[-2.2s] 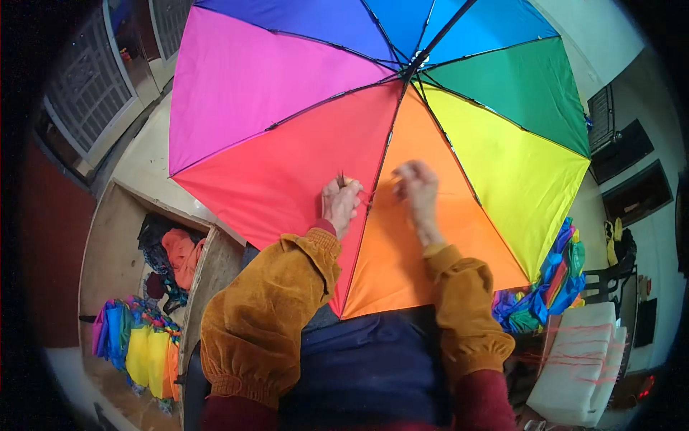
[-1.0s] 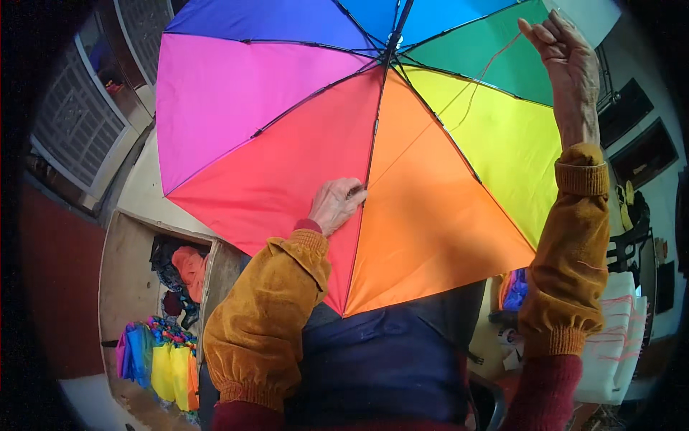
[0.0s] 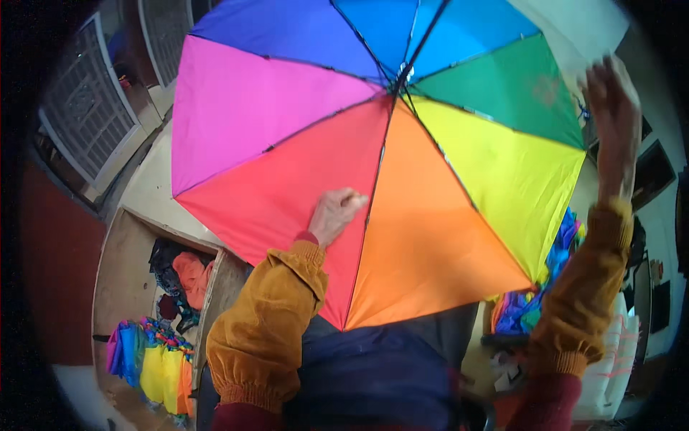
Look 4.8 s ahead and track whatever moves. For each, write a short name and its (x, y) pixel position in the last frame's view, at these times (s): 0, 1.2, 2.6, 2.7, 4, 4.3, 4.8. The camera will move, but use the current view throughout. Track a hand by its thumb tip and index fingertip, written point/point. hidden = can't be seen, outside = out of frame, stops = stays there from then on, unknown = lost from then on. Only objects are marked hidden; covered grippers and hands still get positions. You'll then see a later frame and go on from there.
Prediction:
rainbow folding umbrella: (390, 113) (395, 103) (385, 103) (386, 107) (389, 114) (398, 116) (400, 124)
small black thread snips: (348, 200) (367, 175) (364, 196) (366, 201) (354, 175) (363, 181) (351, 173)
needle with red thread: hidden hidden (490, 171) (500, 175) (495, 188) (503, 190) (565, 275)
left hand: (364, 201)/(358, 209) (376, 174)/(370, 187) (371, 197)/(361, 202) (373, 205)/(362, 210) (376, 179)/(372, 182) (380, 181)/(376, 187) (368, 172)/(361, 181)
right hand: (604, 71)/(597, 74) (478, 236)/(478, 246) (464, 184)/(468, 193) (465, 188)/(469, 198) (464, 195)/(464, 197) (472, 194)/(471, 200) (553, 254)/(549, 254)

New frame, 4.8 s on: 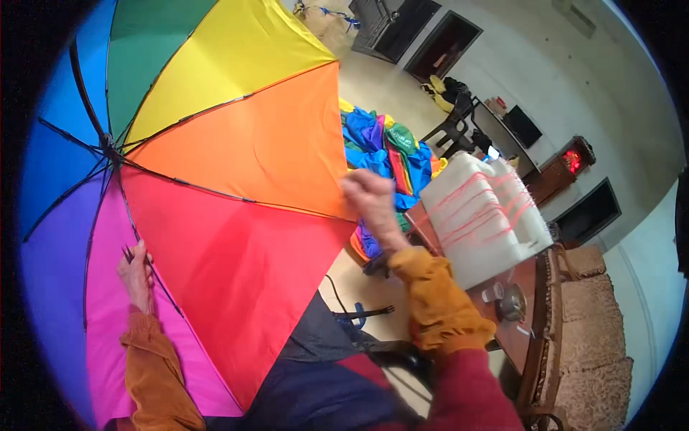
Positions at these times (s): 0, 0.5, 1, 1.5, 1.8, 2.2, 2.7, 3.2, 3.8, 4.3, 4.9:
rainbow folding umbrella: (135, 172) (155, 175) (160, 175) (131, 175) (123, 172) (96, 187) (87, 189) (55, 159) (129, 199) (139, 144) (169, 104)
small black thread snips: (128, 255) (128, 253) (129, 252) hidden hidden hidden (109, 182) hidden hidden hidden hidden
needle with red thread: (372, 191) (484, 229) (520, 241) hidden hidden hidden hidden hidden hidden hidden hidden
left hand: (139, 241)/(140, 254) (138, 237)/(141, 252) (138, 238)/(139, 254) (138, 237)/(142, 246) (151, 236)/(159, 247) (150, 242)/(155, 259) (115, 169)/(137, 177) (86, 113)/(116, 123) (126, 110)/(135, 127) (166, 199)/(176, 215) (196, 193)/(205, 210)
right hand: (344, 183)/(340, 185) (519, 213)/(511, 216) (529, 241)/(528, 241) (487, 179)/(490, 174) (152, 151)/(150, 149) (102, 108)/(97, 106) (152, 199)/(135, 188) (237, 202)/(240, 190) (211, 324)/(214, 338) (223, 301)/(220, 312) (241, 101)/(236, 100)

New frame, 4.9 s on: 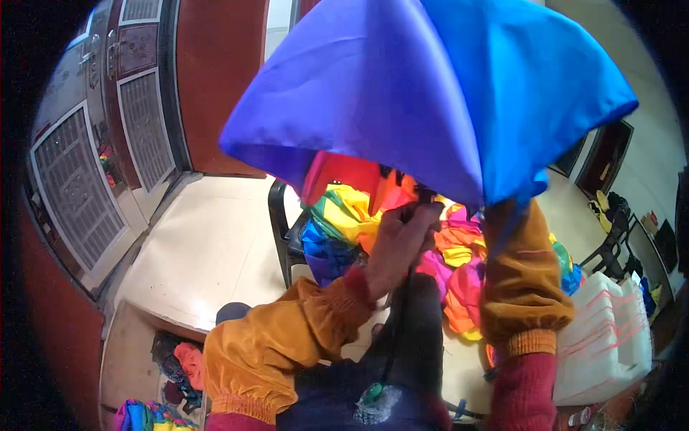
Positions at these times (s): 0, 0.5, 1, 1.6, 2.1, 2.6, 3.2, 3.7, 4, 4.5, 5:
rainbow folding umbrella: (420, 113) (336, 319) (320, 250) (356, 247) (347, 255) (313, 264) (337, 287) (308, 291) (303, 293) (322, 307) (304, 294)
small black thread snips: hidden hidden hidden hidden (241, 282) (204, 231) hidden hidden hidden hidden hidden
left hand: (427, 210)/(428, 234) (356, 314)/(370, 317) (360, 335)/(366, 336) (325, 333)/(326, 338) (276, 272)/(301, 275) (230, 231)/(234, 230) (303, 271)/(299, 247) (302, 280)/(305, 262) (300, 280)/(304, 265) (297, 301)/(313, 303) (282, 295)/(302, 295)
right hand: (489, 139)/(477, 142) (394, 216)/(396, 205) (378, 278)/(371, 273) (403, 267)/(387, 257) (367, 281)/(367, 265) (363, 283)/(362, 271) (344, 314)/(339, 289) (346, 320)/(345, 308) (304, 313)/(311, 277) (316, 331)/(315, 321) (321, 328)/(327, 313)

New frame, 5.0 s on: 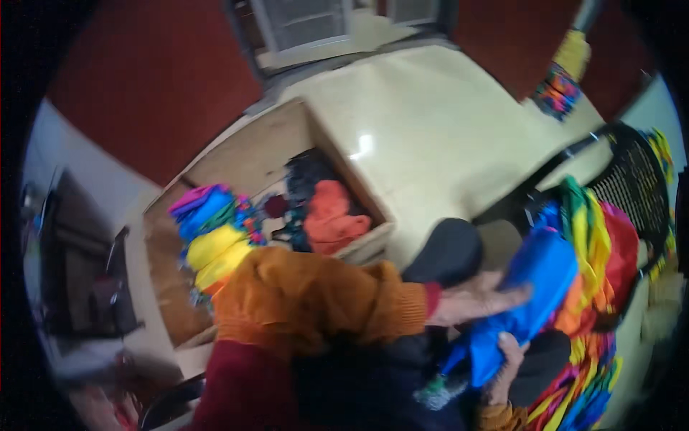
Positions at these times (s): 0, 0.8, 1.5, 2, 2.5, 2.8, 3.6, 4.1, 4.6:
rainbow folding umbrella: (522, 296) (234, 190) (261, 302) hidden hidden hidden hidden hidden hidden
rainbow folding umbrella: (576, 237) (576, 237) (576, 237) (576, 237) (576, 237) (561, 244) (569, 253) (553, 251) (573, 286)
left hand: (520, 292)/(520, 295) (226, 191)/(227, 163) (251, 309)/(256, 292) (238, 228)/(239, 222) (519, 279)/(511, 284) (523, 282)/(517, 285) (549, 259)/(538, 254) (545, 286)/(538, 287) (522, 374)/(530, 348)
right hand: (498, 336)/(507, 318) (395, 283)/(396, 261) (409, 294)/(410, 275) (544, 276)/(557, 262) (547, 280)/(555, 283) (545, 278)/(542, 288) (559, 302)/(556, 302) (535, 299)/(536, 290) (541, 309)/(544, 292)

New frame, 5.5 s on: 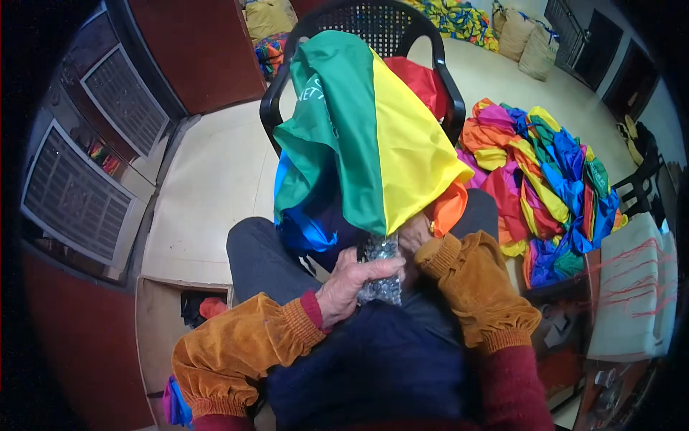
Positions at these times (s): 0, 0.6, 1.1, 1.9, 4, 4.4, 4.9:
rainbow folding umbrella: (364, 151) outside hidden outside (331, 96) (325, 105) (325, 102)
left hand: (398, 264)/(398, 257) (407, 235)/(400, 214) (421, 217)/(410, 199) (278, 124)/(269, 127) (329, 217)/(328, 226) (323, 215)/(321, 223) (321, 213)/(315, 225)
right hand: (402, 164)/(379, 155) (355, 57)/(356, 66) (375, 3)/(358, 6) unknown

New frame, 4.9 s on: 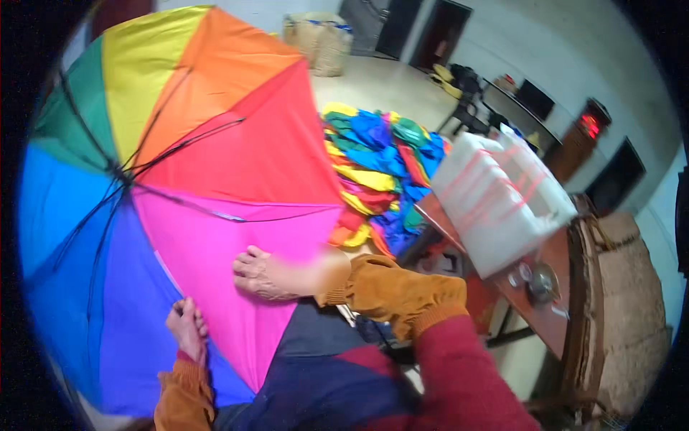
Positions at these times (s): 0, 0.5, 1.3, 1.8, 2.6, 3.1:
rainbow folding umbrella: (145, 194) (160, 192) (170, 207) (153, 223) (148, 224) (154, 234)
small black thread snips: (178, 309) (186, 304) (203, 302) hidden hidden (193, 317)
needle with red thread: hidden hidden (542, 210) (333, 235) (247, 284) (215, 302)
left hand: (186, 298)/(188, 310) (196, 298)/(198, 306) (213, 297)/(215, 303) (219, 302)/(220, 306) (209, 300)/(212, 301) (203, 307)/(209, 307)
right hand: (249, 287)/(242, 280) (347, 212)/(343, 206) (549, 217)/(549, 217) (335, 244)/(337, 239) (273, 128)/(272, 137) (226, 298)/(224, 295)

